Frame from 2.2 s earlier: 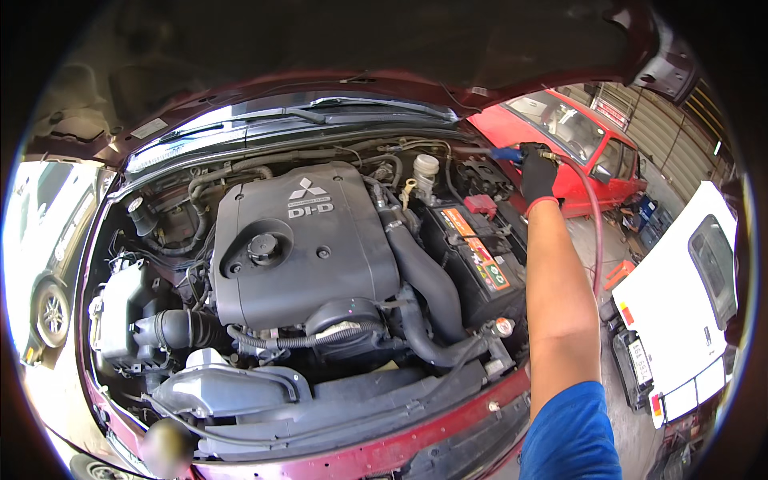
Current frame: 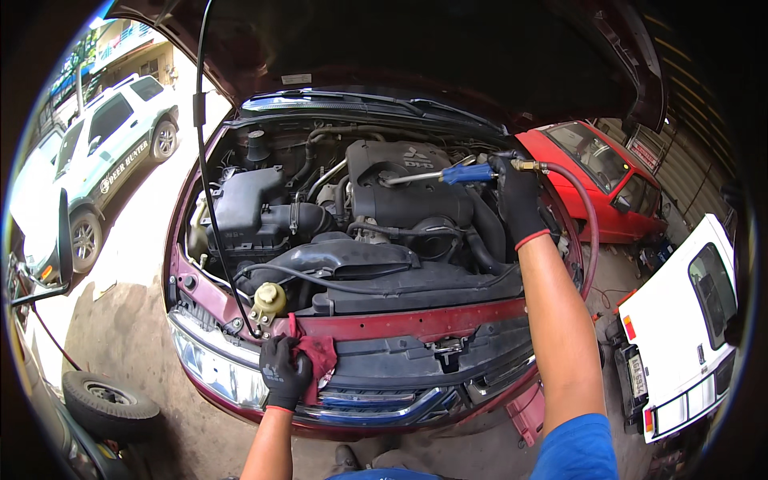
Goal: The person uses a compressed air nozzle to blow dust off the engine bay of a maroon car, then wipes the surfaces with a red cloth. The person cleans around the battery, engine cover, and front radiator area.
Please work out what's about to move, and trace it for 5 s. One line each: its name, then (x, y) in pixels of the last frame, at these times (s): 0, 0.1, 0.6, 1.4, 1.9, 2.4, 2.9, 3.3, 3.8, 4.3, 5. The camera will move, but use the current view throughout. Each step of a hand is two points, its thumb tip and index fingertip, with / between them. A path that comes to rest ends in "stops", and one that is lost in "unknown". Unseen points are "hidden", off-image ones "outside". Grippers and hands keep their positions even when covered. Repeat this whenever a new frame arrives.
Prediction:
blue air blow gun with red hose: (468, 174) (496, 162) (478, 136) (434, 128) (373, 112) (331, 111) (403, 151) (522, 209) (558, 252) (592, 262) (619, 323)
red cloth: (314, 358) (313, 358) (310, 359) (315, 359) (320, 358) (320, 353) (319, 354) (319, 355) (311, 374) (368, 378) (460, 307)
left hand: (300, 354)/(294, 342) (298, 356)/(293, 344) (291, 360)/(286, 348) (300, 367)/(295, 355) (308, 361)/(301, 350) (312, 360)/(304, 345) (308, 359)/(303, 346) (303, 356)/(299, 344) (293, 381)/(288, 370) (349, 391)/(346, 378) (449, 321)/(456, 307)
right hand: (494, 161)/(492, 157) (511, 160)/(511, 156) (497, 130)/(495, 130) (459, 113)/(456, 114) (391, 100)/(393, 102) (346, 94)/(348, 93) (429, 125)/(425, 128) (538, 176)/(535, 182) (590, 229)/(586, 231) (618, 247)/(614, 247) (643, 317)/(641, 318)

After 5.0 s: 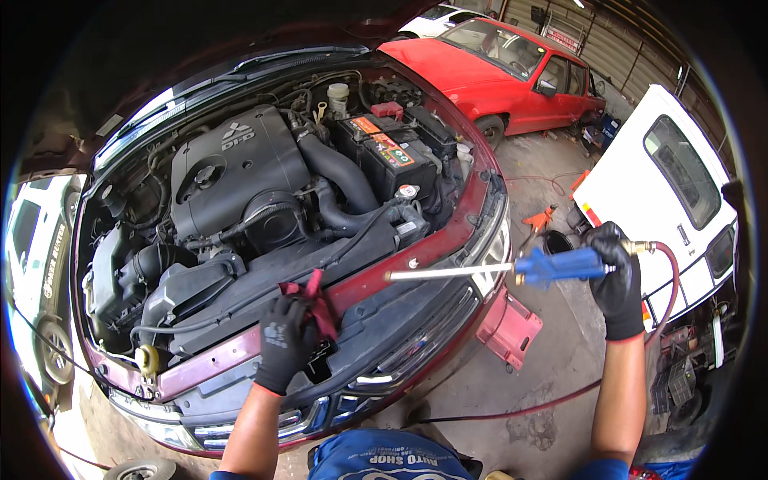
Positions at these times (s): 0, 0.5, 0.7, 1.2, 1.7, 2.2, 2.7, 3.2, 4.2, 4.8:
blue air blow gun with red hose: (557, 266) (570, 228) (560, 169) (602, 195) (613, 219) (590, 177) (579, 163) (613, 211) (537, 133) (556, 184)
red cloth: (314, 302) (329, 301) (345, 332) (352, 381) (464, 194) (504, 230) (541, 269) (495, 390) (377, 336) (328, 352)
metal hand tool with yellow handle: hidden hidden hidden hidden hidden hidden (526, 223) (485, 370) hidden hidden
left hand: (306, 324)/(307, 305) (336, 319)/(334, 306) (342, 347)/(338, 334) (330, 368)/(323, 372) (474, 155)/(455, 144) (436, 136)/(421, 138) (531, 246)/(521, 247) (490, 371)/(484, 371) (353, 346)/(337, 340) (304, 366)/(288, 360)
right hand: (596, 252)/(595, 251) (601, 212)/(599, 207) (585, 150)/(583, 151) (623, 174)/(621, 173) (637, 211)/(634, 211) (608, 172)/(606, 169) (599, 163)/(597, 156) (634, 216)/(631, 207) (562, 122)/(555, 120) (584, 165)/(580, 165)

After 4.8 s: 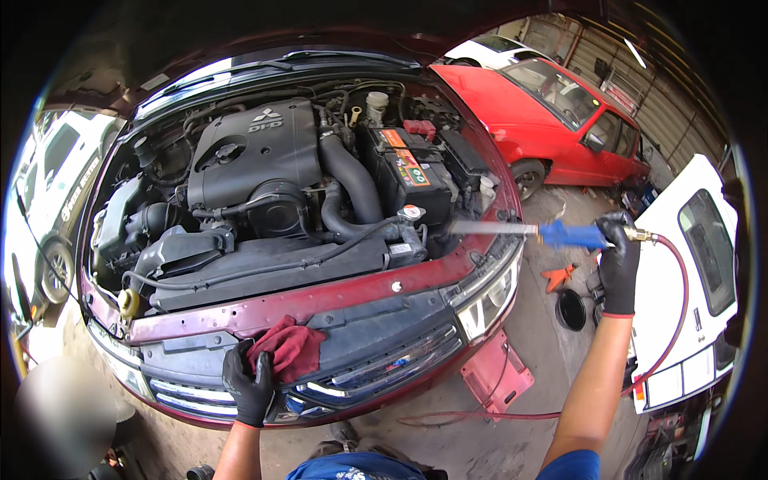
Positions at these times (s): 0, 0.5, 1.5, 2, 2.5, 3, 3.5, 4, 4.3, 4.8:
blue air blow gun with red hose: (571, 236) (582, 201) (541, 310) (477, 407) (353, 394) (397, 290) (271, 208) (197, 167) (316, 126) (386, 100)
red cloth: (289, 349) (285, 348) (212, 348) (216, 348) (204, 325) (160, 345) (165, 353) (162, 357) (158, 356) (202, 358)
left hand: (262, 354)/(250, 344) (259, 352)/(247, 343) (187, 344)/(186, 332) (208, 356)/(203, 340) (207, 343)/(201, 326) (153, 352)/(147, 337) (160, 366)/(153, 348) (151, 362)/(150, 345) (148, 362)/(149, 349) (189, 371)/(186, 352)
right hand: (605, 222)/(601, 221) (606, 186)/(605, 191) unknown

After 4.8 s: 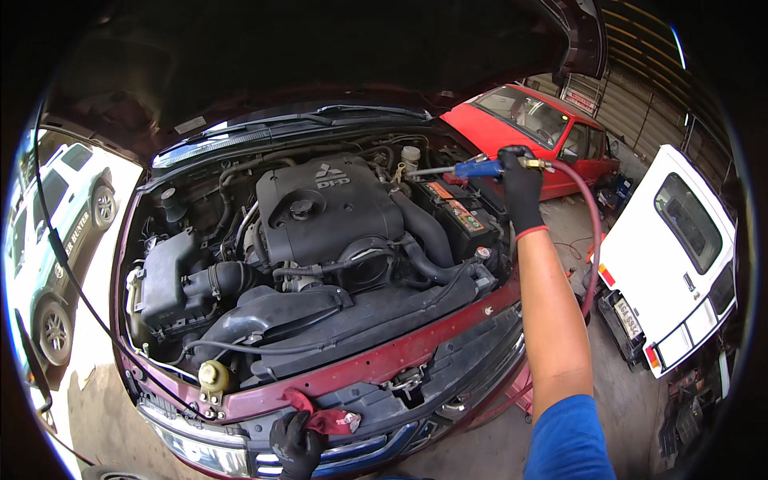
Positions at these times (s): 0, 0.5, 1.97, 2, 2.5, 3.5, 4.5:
blue air blow gun with red hose: (478, 169) (424, 144) (493, 183) (497, 182) (516, 205) (485, 189) (481, 152)
red cloth: (325, 416) (320, 421) (301, 420) (300, 420) (288, 415) (276, 422) (285, 421)
left hand: (310, 433)/(305, 415) (310, 432)/(295, 420) (292, 429)/(280, 419) (289, 429)/(277, 420) (276, 423)/(267, 416) (267, 427)/(258, 424) (275, 429)/(267, 424)
right hand: (501, 153)/(501, 153) (436, 122)/(438, 130) (512, 161)/(509, 163) (515, 162)/(512, 164) (529, 181)/(527, 180) (494, 168)/(493, 166) (500, 140)/(498, 141)

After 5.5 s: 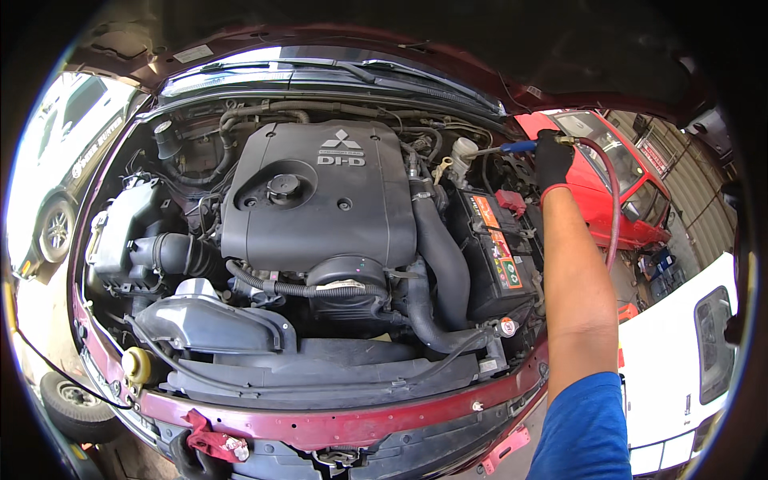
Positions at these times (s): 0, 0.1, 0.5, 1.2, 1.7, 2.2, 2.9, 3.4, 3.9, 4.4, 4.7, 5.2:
blue air blow gun with red hose: (518, 148) (512, 147) (494, 148) (526, 167) (526, 168) (512, 155) (497, 138) (508, 133) (506, 130) (490, 124) (478, 122) (450, 112)
red cloth: (215, 442) (215, 441) (214, 440) (209, 438) (210, 439) (208, 438) (197, 427) (199, 428) (199, 429) (208, 435) (210, 438) (211, 440)
right hand: (535, 145)/(538, 141) (529, 143)/(533, 139) (513, 142)/(510, 136) (542, 164)/(543, 156) (545, 165)/(543, 161) (531, 154)/(530, 145) (510, 137)/(512, 130) (528, 129)/(526, 123) (536, 125)/(530, 122) (518, 117)/(516, 115) (499, 113)/(497, 108) (467, 97)/(469, 99)

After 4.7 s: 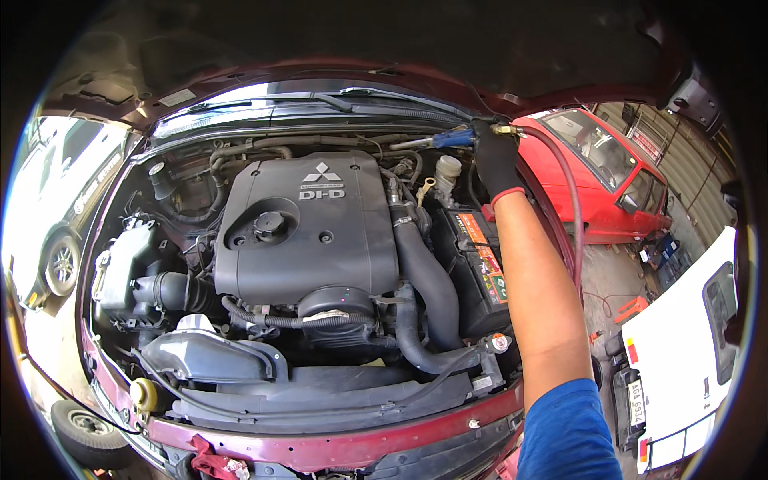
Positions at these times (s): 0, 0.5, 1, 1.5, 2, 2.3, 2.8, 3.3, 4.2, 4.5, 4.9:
blue air blow gun with red hose: (454, 139) (426, 132) (422, 125) (430, 112) (420, 114) (352, 115) (259, 131) (234, 144) (456, 191) (616, 455) outside
red cloth: (216, 462) (217, 464) (214, 463) (214, 461) (213, 461) (217, 464) (232, 462) (234, 462) (240, 460) (238, 457) (177, 469)
left hand: (203, 468)/(200, 453) (206, 468)/(195, 456) (204, 469)/(194, 458) (204, 466)/(196, 455) (204, 468)/(196, 455) (202, 467)/(196, 460) (216, 469)/(205, 459) (228, 473)/(213, 458) (231, 464)/(217, 450) (226, 458)/(212, 445) (163, 469)/(150, 453)
right hand: (473, 127)/(471, 122) (441, 114)/(443, 117) (431, 104)/(443, 110) (454, 91)/(450, 97) (438, 96)/(435, 101) (379, 89)/(377, 98) (271, 109)/(279, 111) (235, 117)/(246, 119) (592, 227)/(573, 174) (639, 459)/(667, 445) unknown

